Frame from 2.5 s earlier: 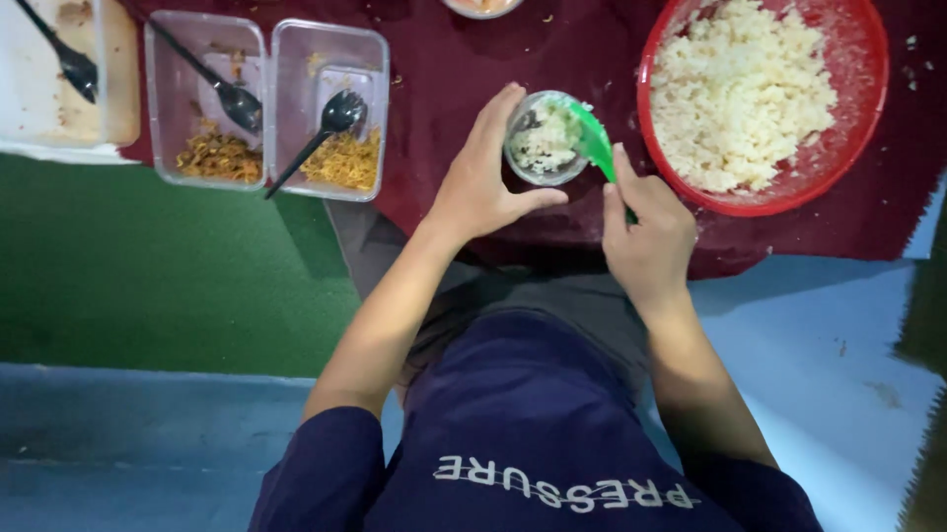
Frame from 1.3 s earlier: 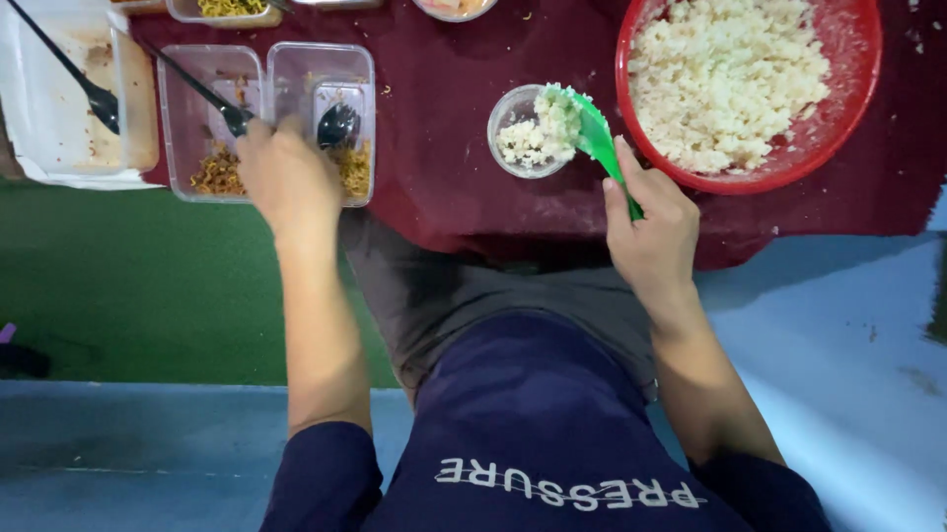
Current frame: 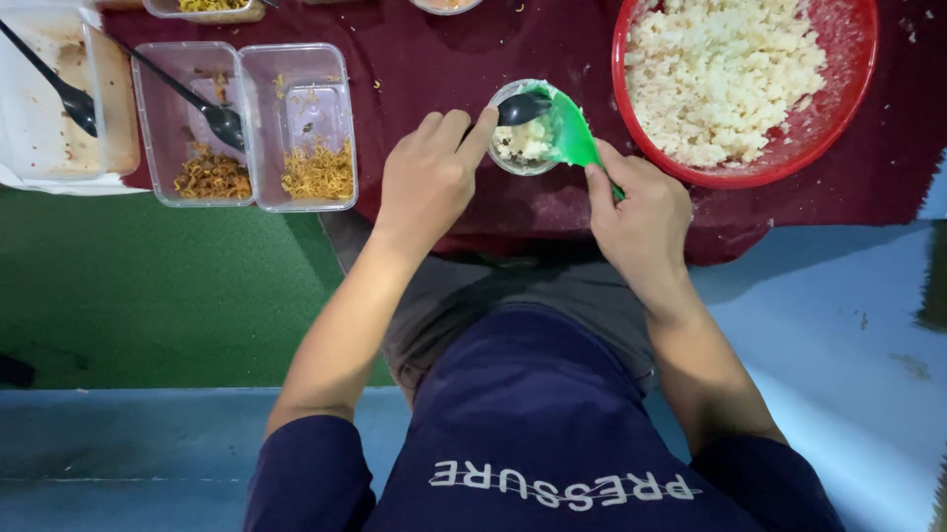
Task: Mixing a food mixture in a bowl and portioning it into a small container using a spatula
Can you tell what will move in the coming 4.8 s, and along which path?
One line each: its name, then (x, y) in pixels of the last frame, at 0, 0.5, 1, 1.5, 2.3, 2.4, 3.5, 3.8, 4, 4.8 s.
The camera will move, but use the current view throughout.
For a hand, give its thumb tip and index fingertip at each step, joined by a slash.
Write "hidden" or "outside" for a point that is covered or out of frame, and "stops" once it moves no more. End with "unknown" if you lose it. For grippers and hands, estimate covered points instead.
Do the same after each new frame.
green plastic rice spatula: (576, 139) (564, 122) (578, 101) (570, 132) (626, 121) (611, 124) (558, 143) (571, 148) stops
black plastic spork: (507, 114) (509, 122) (506, 137) (504, 142) (517, 187) (508, 151) (531, 157) (533, 139) (529, 121) (544, 136)
left hand: (462, 134)/(489, 118) (473, 151)/(492, 141) (483, 159)/(496, 147) (493, 170)/(509, 150) (489, 205)/(498, 196) (476, 178)/(486, 164) (481, 174)/(513, 158) (474, 162)/(513, 145) (475, 145)/(509, 129) (487, 155)/(525, 138)
right hand: (593, 167)/(593, 142) (586, 158)/(587, 131) (599, 148)/(608, 120) (599, 176)/(600, 154) (646, 169)/(644, 144) (638, 170)/(635, 148) (593, 178)/(598, 170) (602, 178)/(603, 170) (605, 185)/(609, 173) (616, 174)/(607, 156)

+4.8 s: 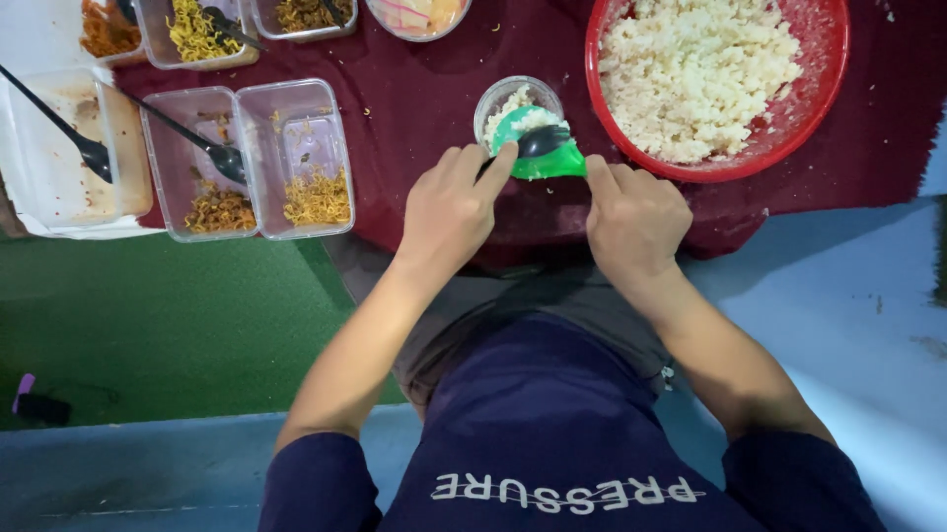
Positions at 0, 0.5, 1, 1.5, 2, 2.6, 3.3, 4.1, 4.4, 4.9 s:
green plastic rice spatula: (552, 158) (555, 154) (602, 109) (544, 131) (570, 109) (572, 92) (574, 120) (539, 144) (528, 135) (540, 134)
black plastic spork: (527, 146) (501, 100) (505, 137) (507, 159) (486, 134) (478, 126) (425, 136) (306, 153) (302, 171) (302, 171)
small clear plastic cup of rice: (518, 114) (518, 114) (518, 114) (518, 114) (518, 114) (518, 114) (518, 114) (518, 114) (495, 132) (496, 145)
left hand: (474, 169)/(509, 150) (463, 134)/(486, 115) (465, 158)/(486, 142) (476, 175)/(494, 155) (443, 162)/(464, 142) (457, 155)/(467, 135) (411, 160)/(412, 140) (352, 183)/(329, 146) (538, 187)/(462, 95) (522, 193)/(481, 98)
right hand: (603, 177)/(593, 161) (606, 180)/(601, 172) (626, 171)/(617, 153) (581, 166)/(578, 158) (615, 150)/(600, 169) (606, 144)/(587, 134) (597, 165)/(604, 129) (575, 182)/(571, 159) (572, 170)/(563, 145) (582, 171)/(574, 144)

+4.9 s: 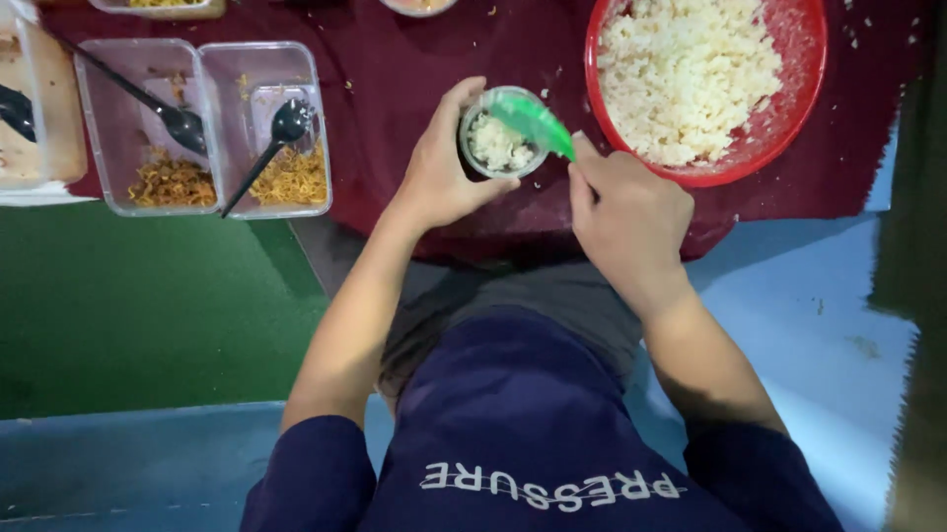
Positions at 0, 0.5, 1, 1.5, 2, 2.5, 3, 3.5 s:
green plastic rice spatula: (540, 126) (573, 106) (644, 55) (666, 70) (598, 115) (614, 109) (625, 114) (660, 94)
right hand: (580, 166)/(574, 138) (608, 156)/(608, 117) (672, 115)/(673, 75) (681, 132)/(692, 92) (621, 167)/(626, 134) (638, 160)/(646, 125) (648, 164)/(660, 124) (685, 143)/(691, 114)

